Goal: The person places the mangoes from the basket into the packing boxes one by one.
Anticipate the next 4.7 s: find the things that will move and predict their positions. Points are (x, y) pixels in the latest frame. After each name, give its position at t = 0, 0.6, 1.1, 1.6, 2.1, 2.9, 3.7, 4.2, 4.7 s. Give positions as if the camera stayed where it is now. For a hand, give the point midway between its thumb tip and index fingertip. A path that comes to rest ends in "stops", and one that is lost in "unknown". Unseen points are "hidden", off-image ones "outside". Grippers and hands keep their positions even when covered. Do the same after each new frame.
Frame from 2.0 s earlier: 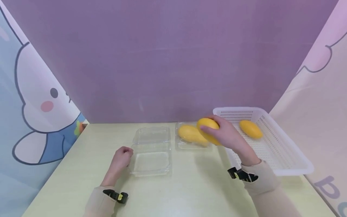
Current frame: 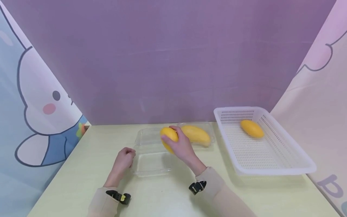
small yellow mango: (170, 139) (160, 141) (154, 148) (151, 156) (147, 158) stops
right hand: (165, 131) (155, 134) (150, 143) (146, 151) (142, 156) (143, 155) (145, 157) (153, 152) (163, 146)

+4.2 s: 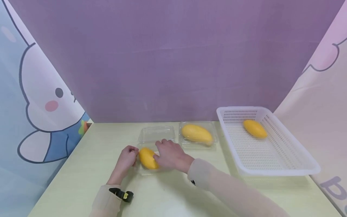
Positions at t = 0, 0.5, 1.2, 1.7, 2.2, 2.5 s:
right hand: (154, 150) (165, 145) (187, 133) (204, 127) (221, 115) (229, 109)

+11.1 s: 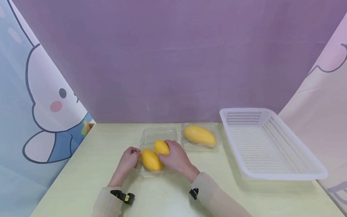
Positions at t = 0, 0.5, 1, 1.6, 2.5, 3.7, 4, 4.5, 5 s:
small yellow mango: (163, 149) (163, 152) (164, 155) (165, 158) stops
right hand: (160, 148) (159, 150) (160, 156) (166, 139) (166, 143) (172, 129) (172, 125) (172, 121) (173, 120)

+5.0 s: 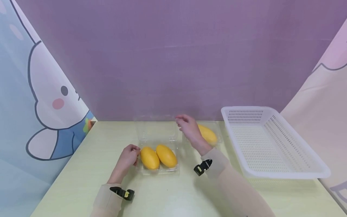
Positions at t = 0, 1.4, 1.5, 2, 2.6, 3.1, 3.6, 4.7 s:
clear plastic clamshell box: (158, 149) (158, 155) stops
right hand: (175, 118) (177, 139) (177, 141) (177, 148) (176, 152) (176, 154) (178, 158) (175, 169)

